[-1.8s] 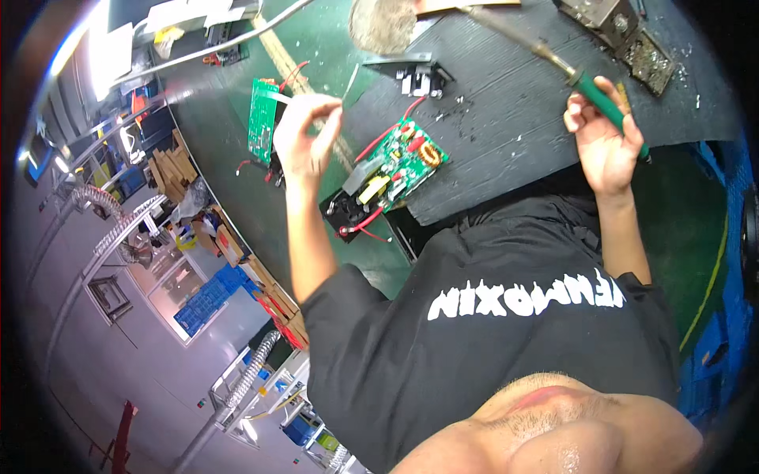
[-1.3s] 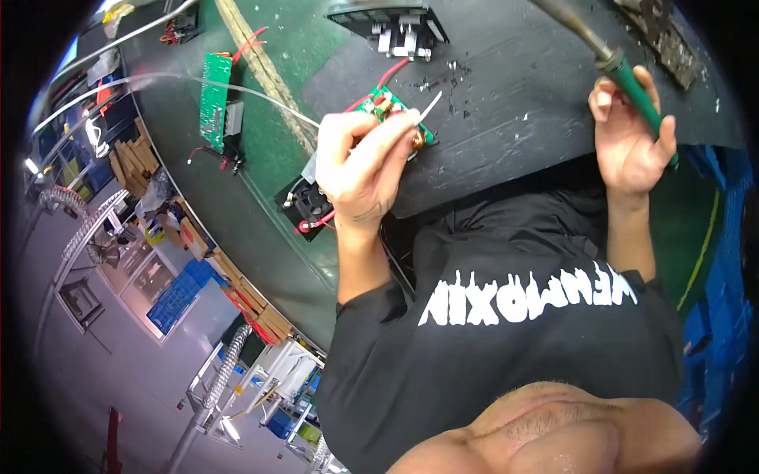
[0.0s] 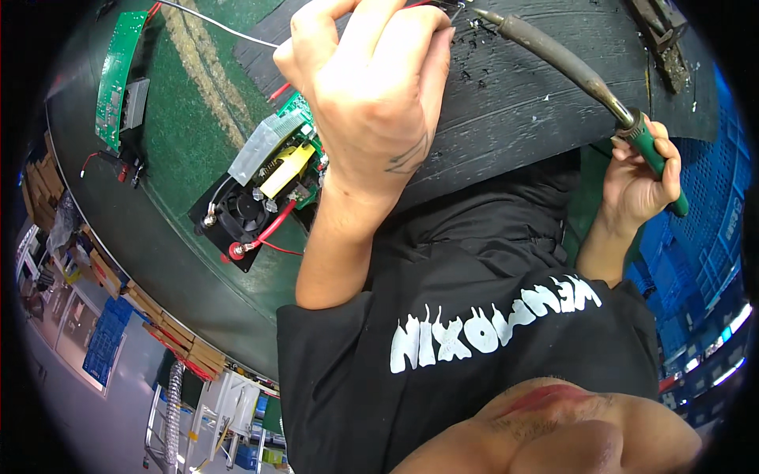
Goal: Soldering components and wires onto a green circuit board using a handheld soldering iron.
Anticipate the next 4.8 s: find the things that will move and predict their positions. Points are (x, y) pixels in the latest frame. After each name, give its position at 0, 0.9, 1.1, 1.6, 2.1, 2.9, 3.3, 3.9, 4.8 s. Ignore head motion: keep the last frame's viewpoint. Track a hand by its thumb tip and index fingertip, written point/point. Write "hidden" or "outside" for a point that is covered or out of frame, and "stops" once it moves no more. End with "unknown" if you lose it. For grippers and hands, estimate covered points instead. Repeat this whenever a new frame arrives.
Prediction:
green-handled soldering iron: (605, 96) (602, 88) (604, 87) (604, 85) (613, 87) (619, 80) (616, 78) (619, 82) (627, 78)
silver solder wire: (235, 33) (241, 38) (251, 35) (261, 37) (246, 45) (262, 37) (260, 38) (255, 36) (103, 117)
left hand: (471, 11)/(456, 6) (472, 3)/(453, 0) outside (472, 3)/outside (473, 0)/outside outside outside outside (209, 88)/(195, 77)
right hand: (675, 171)/(658, 141) (675, 159)/(655, 130) (678, 157)/(657, 127) (677, 156)/(657, 128) (682, 161)/(666, 134) (689, 155)/(673, 124) (688, 153)/(670, 124) (689, 155)/(670, 126) (689, 145)/(677, 122)

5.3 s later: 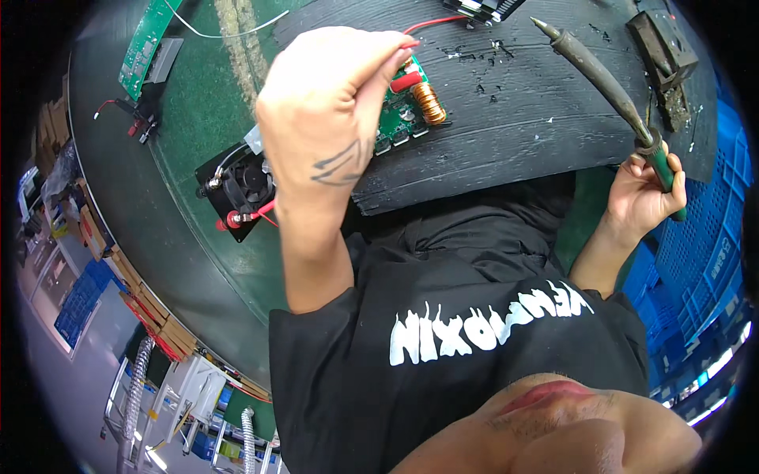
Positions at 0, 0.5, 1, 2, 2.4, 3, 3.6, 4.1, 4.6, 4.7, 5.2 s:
green-handled soldering iron: (629, 113) (613, 113) (618, 114) (617, 112) (611, 109) (626, 119) (618, 113) (625, 119) (620, 117) stops
left hand: (394, 51)/(401, 34) (457, 42)/(460, 28) (483, 28)/(485, 12) (504, 20)/(499, 9) (495, 17)/(488, 6) (509, 20)/(499, 8) (499, 19)/(491, 14) (501, 51)/(506, 30) (513, 23)/(507, 11) (511, 23)/(504, 9) (512, 22)/(500, 11)
right hand: (680, 180)/(671, 155) (668, 169)/(655, 147) (678, 178)/(663, 150) (679, 177)/(664, 151) (676, 176)/(660, 150) (684, 186)/(671, 160) (680, 182)/(665, 156) (684, 185)/(670, 160) (681, 182)/(666, 159) stops

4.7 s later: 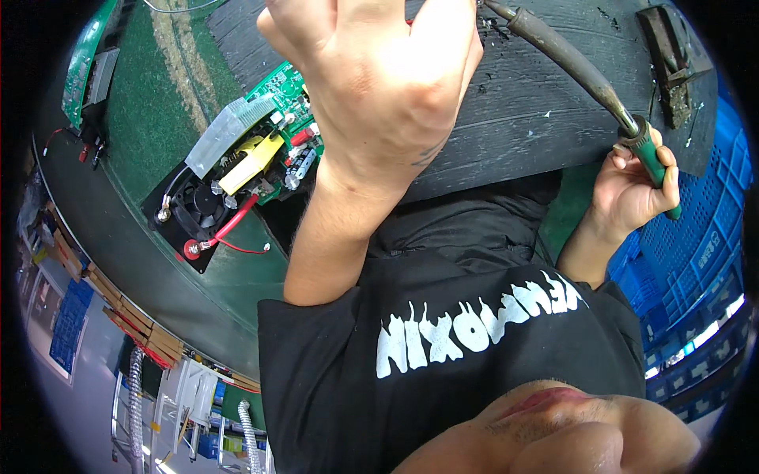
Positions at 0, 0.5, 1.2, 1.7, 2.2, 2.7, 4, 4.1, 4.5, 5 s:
left hand: outside outside outside outside (463, 7)/outside outside outside outside outside (361, 2)/outside
right hand: (677, 180)/(663, 152) (672, 177)/(658, 150) (671, 175)/(657, 147) (672, 177)/(660, 152) (671, 169)/(660, 146) (671, 169)/(660, 144) (667, 167)/(658, 143) stops

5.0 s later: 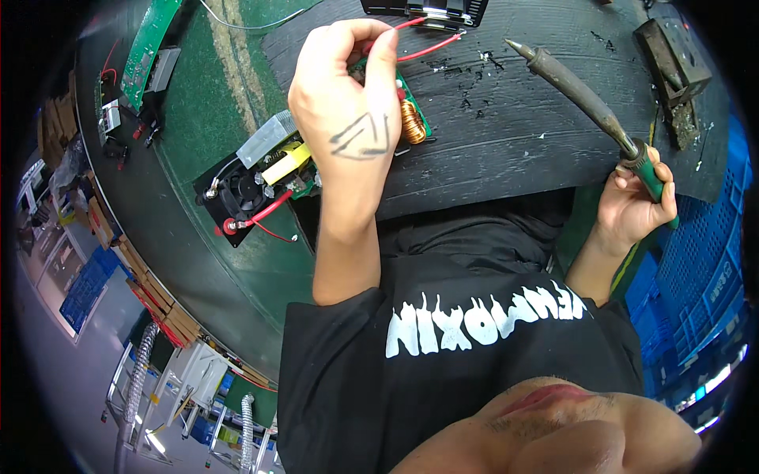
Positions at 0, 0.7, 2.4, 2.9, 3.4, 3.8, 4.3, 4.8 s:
green-handled soldering iron: (613, 126) (611, 124) (610, 123) (615, 125) (617, 116) (611, 108) (614, 115) (606, 105)
black socket panel: (433, 11) (440, 11) outside outside outside outside hidden hidden
left hand: (387, 40)/(377, 35) (391, 33)/outside (404, 39)/(412, 17) (434, 41)/(436, 24) (460, 11)/outside (445, 6)/outside (461, 16)/outside (444, 9)/outside
right hand: (672, 190)/(662, 166) (672, 189)/(661, 164) (670, 186)/(658, 162) (675, 189)/(663, 168) (679, 182)/(666, 160) (677, 176)/(662, 150) (677, 183)/(663, 159) (673, 172)/(656, 146)

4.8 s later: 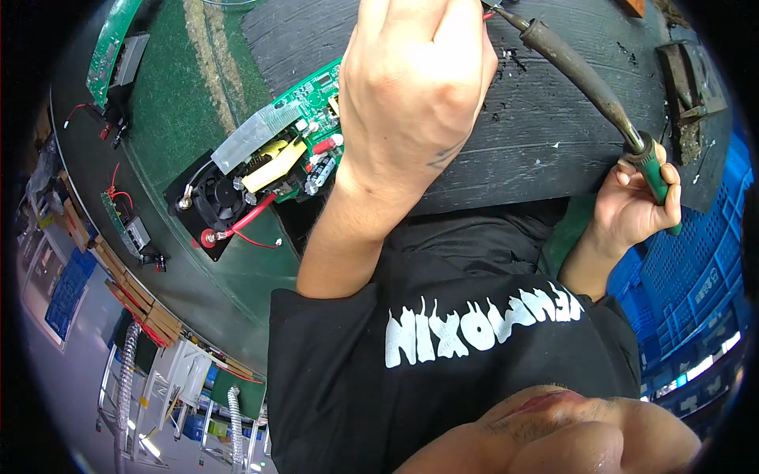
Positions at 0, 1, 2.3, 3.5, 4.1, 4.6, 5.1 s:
right hand: (679, 197)/(667, 171) (682, 205)/(673, 176) (681, 211)/(668, 180) (686, 209)/(677, 175) (687, 209)/(676, 179) (689, 211)/(675, 179) (692, 224)/(679, 188)

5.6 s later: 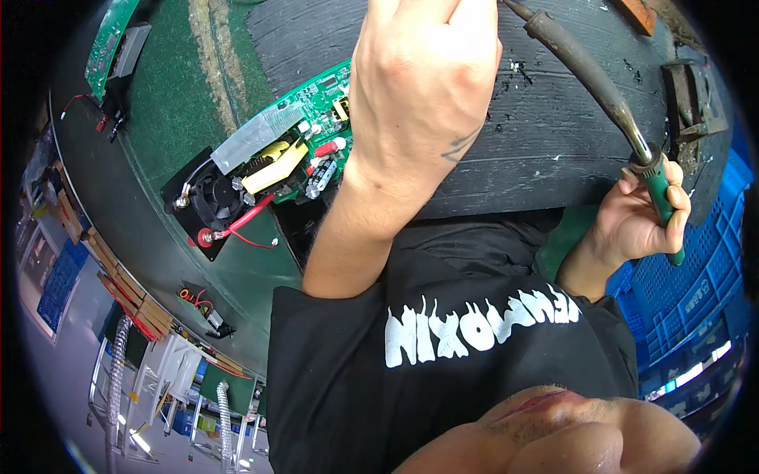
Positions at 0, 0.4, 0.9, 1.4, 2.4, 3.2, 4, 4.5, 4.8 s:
green-handled soldering iron: (630, 126) (627, 124) (627, 124) (633, 127) (629, 130) (635, 151) (654, 175) (648, 115) (626, 116)
green circuit board with fan and red wires: (282, 150) (282, 150) (282, 150) (282, 150) (282, 150) (294, 170) (190, 281) (191, 314) (191, 314)
black socket panel: hidden hidden hidden hidden hidden outside (166, 194) hidden hidden
left hand: outside outside outside (493, 0)/outside outside (326, 123)/(283, 59) (168, 255)/(155, 244) (217, 343)/(202, 339) (259, 344)/(236, 336)
right hand: (684, 228)/(674, 189) (683, 225)/(672, 189) (683, 227)/(669, 189) (686, 231)/(676, 193) (680, 231)/(668, 198) (676, 230)/(670, 206) (680, 261)/(676, 224) (697, 232)/(681, 184) (692, 223)/(675, 198)

